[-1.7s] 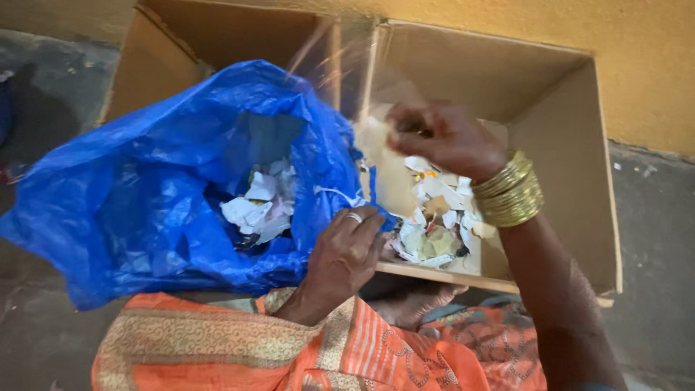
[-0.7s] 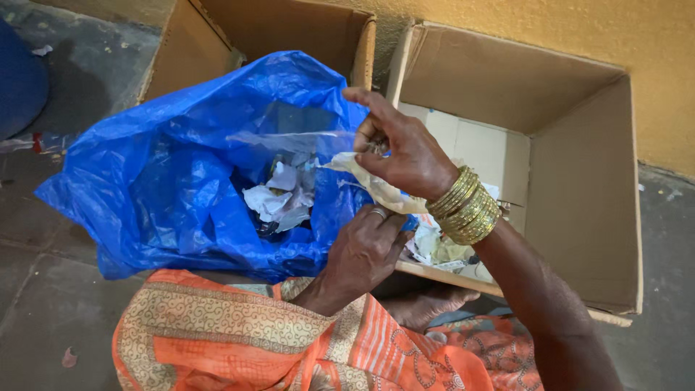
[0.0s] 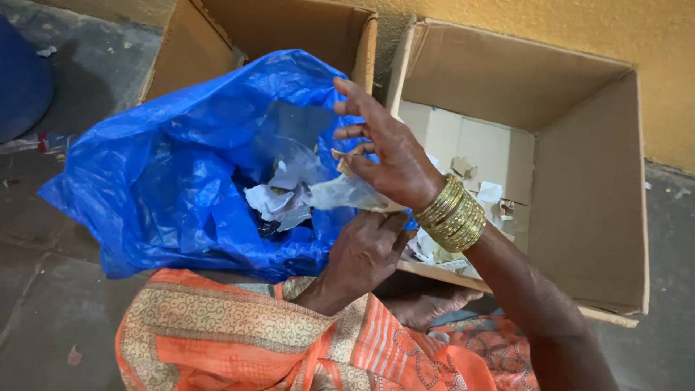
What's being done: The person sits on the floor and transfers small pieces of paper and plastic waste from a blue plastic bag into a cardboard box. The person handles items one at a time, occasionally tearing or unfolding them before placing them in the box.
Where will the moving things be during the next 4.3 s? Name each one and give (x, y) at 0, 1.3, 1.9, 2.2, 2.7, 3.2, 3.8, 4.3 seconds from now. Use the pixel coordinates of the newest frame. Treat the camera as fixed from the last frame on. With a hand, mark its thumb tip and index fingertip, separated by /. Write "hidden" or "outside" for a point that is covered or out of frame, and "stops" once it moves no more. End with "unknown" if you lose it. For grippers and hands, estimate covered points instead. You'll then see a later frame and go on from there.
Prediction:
clear plastic pouch with cream scrap: (331, 187) (297, 156) (289, 201) (289, 201) (289, 201) (289, 201) (289, 201) hidden
clear plastic with yellowish tape: hidden hidden hidden hidden (411, 181) (381, 107) (272, 199) (272, 199)
right hand: (350, 160)/(340, 78) (315, 166)/(307, 135) (341, 155)/(326, 124) (429, 157)/(428, 133) (430, 184)/(428, 175) (418, 143)/(412, 126) (421, 130)/(417, 115) (450, 218)/(451, 184)

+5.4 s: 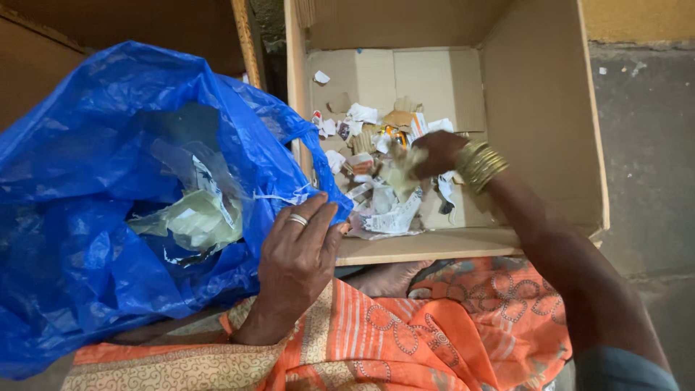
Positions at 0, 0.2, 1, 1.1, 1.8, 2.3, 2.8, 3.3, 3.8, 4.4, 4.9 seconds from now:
crumpled yellowish tape with cardboard: (402, 174) (401, 152) (382, 149) (378, 146) (358, 199) (344, 103) (264, 154) (211, 197) stops
translucent tan tape piece: hidden hidden hidden hidden hidden (345, 215) (345, 215) (345, 218) (326, 168) (216, 107) (176, 171)
left hand: (336, 226)/(331, 205) (336, 226)/(330, 205) (336, 227)/(328, 204) (336, 227)/(328, 198) (329, 233)/(331, 218) (329, 233)/(331, 220) (325, 236)/(329, 223) (325, 241)/(327, 223) (326, 225)/(305, 188) stops
right hand: (414, 179)/(417, 159) (410, 151)/(419, 147) (402, 139)/(402, 139) (400, 140)/(401, 140) (368, 183)/(365, 177) (366, 102)/(352, 100) (226, 143)/(197, 130) (208, 171)/(174, 113) (310, 163)/(291, 115) (253, 140)/(246, 114) (338, 108)/(336, 79)

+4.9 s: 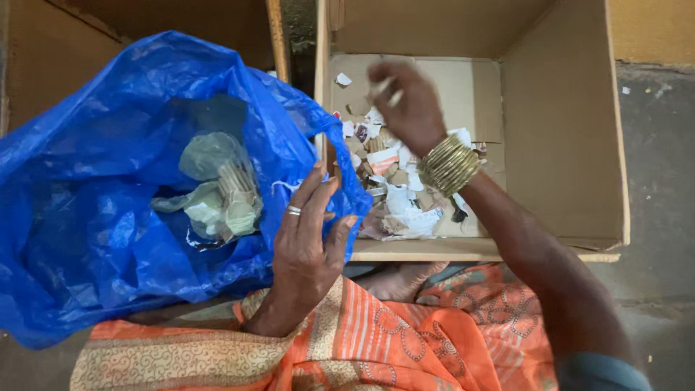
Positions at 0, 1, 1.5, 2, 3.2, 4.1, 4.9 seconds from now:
thin pink plastic scrap: (376, 225) (377, 229) (375, 189) (397, 189) (417, 182) (248, 199) (233, 229)
left hand: (352, 216)/(331, 180) (353, 221)/(341, 193) (356, 221)/(343, 195) (368, 227)/(330, 170) (337, 220)/(300, 185) (251, 200)/(231, 185) (303, 192)/(303, 182)
right hand: (364, 103)/(365, 75) (376, 221)/(357, 208) (384, 181)/(390, 172) (409, 191)/(389, 178) (403, 163)/(393, 153) (398, 155)/(397, 151) (413, 152)/(410, 141)

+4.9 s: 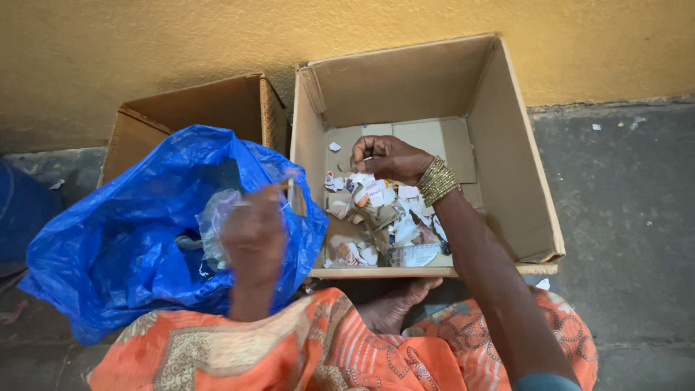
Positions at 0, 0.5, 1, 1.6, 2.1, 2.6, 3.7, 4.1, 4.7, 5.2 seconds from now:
corrugated cardboard scrap: hidden hidden hidden hidden hidden hidden (367, 191) (368, 180) (382, 181) (400, 163)
white plastic scrap: hidden hidden hidden hidden hidden hidden (384, 208) (381, 200) (400, 214) (349, 180)
left hand: (271, 197)/(271, 191) (346, 213)/(353, 184) (253, 204)/(252, 193) (342, 201)/(345, 189) (300, 210)/(280, 192) (257, 202)/(257, 202) (259, 224)/(247, 212) (369, 216)/(362, 206) (382, 210)/(377, 206) (314, 197)/(309, 195)
right hand: (357, 170)/(357, 164) (350, 174)/(347, 167) (350, 174)/(346, 167) (345, 174)/(339, 174) (348, 160)/(340, 164) (352, 152)/(348, 151) (391, 194)/(373, 177) (390, 197)/(376, 169) (380, 198)/(376, 195) (395, 176)/(395, 175)

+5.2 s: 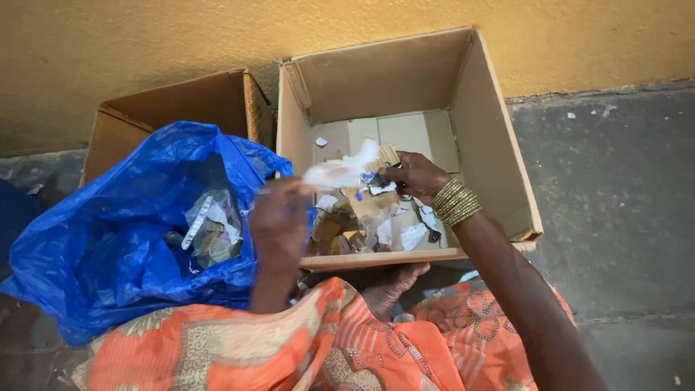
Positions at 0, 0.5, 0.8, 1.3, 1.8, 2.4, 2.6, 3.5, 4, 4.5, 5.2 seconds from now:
corrugated cardboard scrap: (384, 159) (381, 143) (390, 138) (374, 152) hidden hidden hidden hidden hidden hidden hidden
white plastic scrap: (335, 174) (210, 254) (210, 254) hidden hidden hidden hidden hidden hidden hidden hidden
brown tape scrap: (371, 204) (371, 204) (350, 193) hidden hidden hidden hidden hidden hidden hidden hidden
pointed white scrap: (367, 154) (353, 154) (361, 145) (347, 160) (266, 179) (211, 219) stops
translucent bubble wrap piece: hidden (357, 218) (357, 218) (357, 218) (357, 218) (355, 203) (346, 194) (193, 241) stops
small black scrap: hidden (378, 170) (383, 163) (372, 178) (376, 186) (374, 177) (382, 174) (385, 168) hidden hidden hidden
left hand: (301, 191)/(296, 190) (281, 198)/(268, 183) (326, 196)/(315, 169) (254, 200)/(230, 185) (240, 199)/(225, 178) (344, 215)/(332, 180) (328, 219)/(319, 190) (270, 236)/(258, 220) (362, 252)/(357, 230) (359, 247)/(357, 226) (360, 245)/(354, 225)
right hand: (380, 171)/(380, 170) (379, 159)/(376, 152) (388, 152)/(385, 142) (373, 168)/(367, 157) (376, 177)/(371, 168) (378, 167)/(374, 159) (389, 164)/(386, 157) (392, 158)/(389, 151) (394, 177)/(392, 156) (399, 188)/(394, 167) (361, 204)/(340, 170)

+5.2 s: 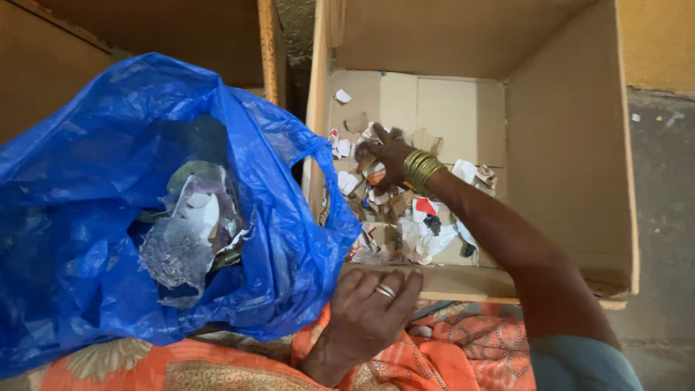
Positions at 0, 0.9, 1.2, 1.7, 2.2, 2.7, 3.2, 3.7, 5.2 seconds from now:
orange wrapper: (412, 177) (412, 177) (398, 195) (431, 173) (440, 221) (216, 197) (206, 285) stops
bunch of cardboard and paper scraps: hidden (415, 173) (411, 192) (454, 175) (479, 216) (503, 213) (538, 200) (556, 197) (528, 222)
left hand: (417, 297)/(415, 271) (407, 295)/(412, 272) (409, 293)/(411, 271) (436, 309)/(423, 286) (431, 244)/(427, 233) (232, 237)/(199, 226) (477, 256)/(474, 232) (285, 237)/(282, 229) (479, 232)/(495, 205)
right hand: (383, 193)/(362, 144) (417, 200)/(411, 162) (413, 210)/(412, 178) (435, 207)/(430, 183) (455, 242)/(452, 218) (473, 233)/(483, 222) (521, 208)/(513, 199) (539, 202)/(533, 199) (497, 239)/(501, 226)

